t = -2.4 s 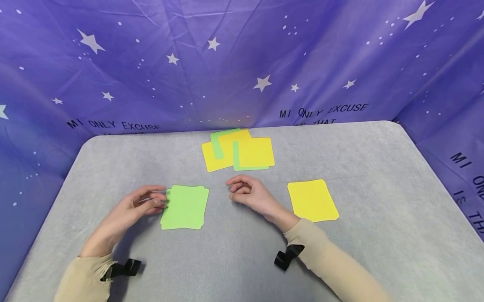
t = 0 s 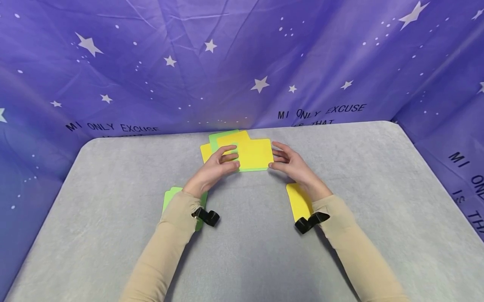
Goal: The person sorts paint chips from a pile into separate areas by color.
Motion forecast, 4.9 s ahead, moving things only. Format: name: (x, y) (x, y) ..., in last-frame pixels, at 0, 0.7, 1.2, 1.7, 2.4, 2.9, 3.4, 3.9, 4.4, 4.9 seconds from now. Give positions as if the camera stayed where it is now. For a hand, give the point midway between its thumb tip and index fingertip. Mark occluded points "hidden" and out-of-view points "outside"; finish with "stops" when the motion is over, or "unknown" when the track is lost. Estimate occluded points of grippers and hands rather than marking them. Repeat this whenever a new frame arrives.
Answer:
yellow paint chip: (255, 154) (257, 161) (261, 167) (264, 173) (272, 182) (280, 186) (290, 191) (305, 194) (303, 203) (303, 203)
left hand: (241, 155) (239, 161) (243, 166) (248, 173) (258, 179) (267, 182) (279, 188) (292, 194) (289, 199) (271, 190)
right hand: (275, 153) (281, 157) (281, 164) (285, 170) (296, 177) (306, 182) (319, 187) (332, 189) (343, 191) (334, 183)

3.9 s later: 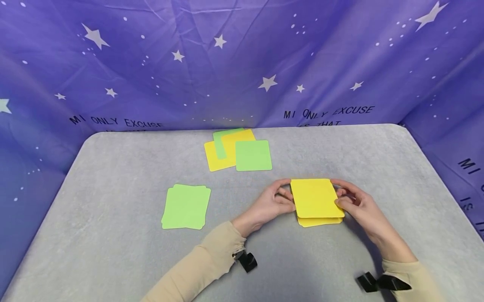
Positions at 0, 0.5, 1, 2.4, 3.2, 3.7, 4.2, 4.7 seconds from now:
yellow paint chip: (316, 198) (327, 204) stops
green paint chip: (253, 156) (253, 156) (253, 156) (253, 156) (260, 162) (265, 171) (266, 179) (263, 183)
left hand: (298, 195) (294, 201) (276, 190) (237, 156) (239, 161) (240, 167) (244, 176) (243, 180)
right hand: (338, 191) (350, 193) (341, 185) (282, 153) (282, 156) (285, 165) (285, 174) (283, 177)

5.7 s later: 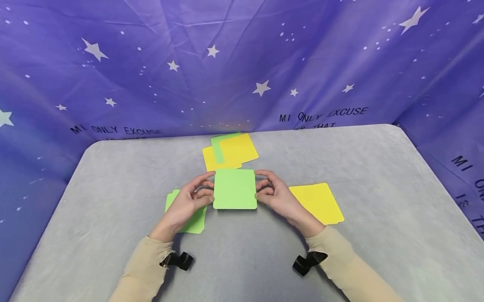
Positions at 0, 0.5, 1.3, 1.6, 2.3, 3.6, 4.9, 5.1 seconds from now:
green paint chip: (235, 189) (221, 194) (194, 208) (190, 211) stops
left hand: (217, 186) (203, 192) (175, 204) (172, 207) (167, 206) (223, 158) stops
right hand: (259, 185) (246, 189) (219, 202) (211, 208) (213, 208) (254, 157) (267, 150) (268, 152)

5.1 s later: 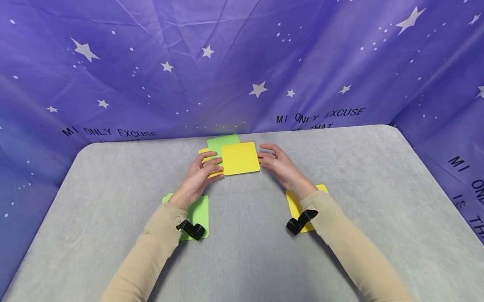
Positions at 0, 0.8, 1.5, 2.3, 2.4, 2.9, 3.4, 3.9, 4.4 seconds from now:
yellow paint chip: (240, 159) (246, 169) (253, 180) (270, 188) (274, 191) (292, 204) (313, 214) (306, 217) (306, 217)
left hand: (220, 160) (228, 169) (237, 178) (255, 187) (259, 188) (279, 199) (297, 209) (284, 207) (264, 202)
right hand: (265, 154) (269, 165) (276, 174) (295, 184) (299, 185) (319, 198) (338, 201) (341, 201) (327, 193)

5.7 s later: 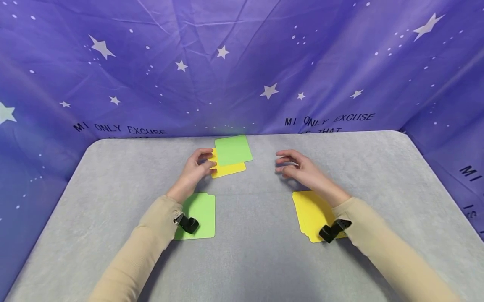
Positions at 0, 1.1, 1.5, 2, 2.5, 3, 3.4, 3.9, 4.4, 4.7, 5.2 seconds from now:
green paint chip: (234, 150) (237, 152) (243, 159) (250, 166) (253, 174) (248, 184) (237, 193) (217, 208) (193, 219) (181, 221) (174, 219)
left hand: (216, 157) (216, 154) (221, 161) (227, 166) (234, 175) (230, 184) (217, 192) (198, 208) (175, 218) (164, 219) (157, 215)
right hand: (284, 161) (261, 147) (264, 154) (269, 163) (273, 170) (269, 181) (262, 189) (242, 202) (219, 213) (207, 217) (201, 214)

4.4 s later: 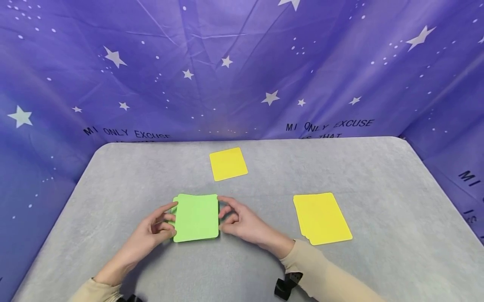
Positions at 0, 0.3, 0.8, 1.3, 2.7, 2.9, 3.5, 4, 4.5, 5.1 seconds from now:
green paint chip: (197, 217) (185, 220) (179, 218) (200, 219) stops
yellow paint chip: (228, 164) (228, 164) (228, 164) (228, 164) (228, 164) (228, 164) (228, 164) (236, 162) (244, 165) (253, 171)
left hand: (179, 219) (168, 219) (161, 216) (163, 215) (207, 194) (212, 189) (213, 171) (214, 169) (217, 171) (224, 176)
right hand: (222, 214) (210, 217) (204, 215) (218, 208) (250, 182) (252, 178) (254, 162) (254, 158) (258, 163) (264, 169)

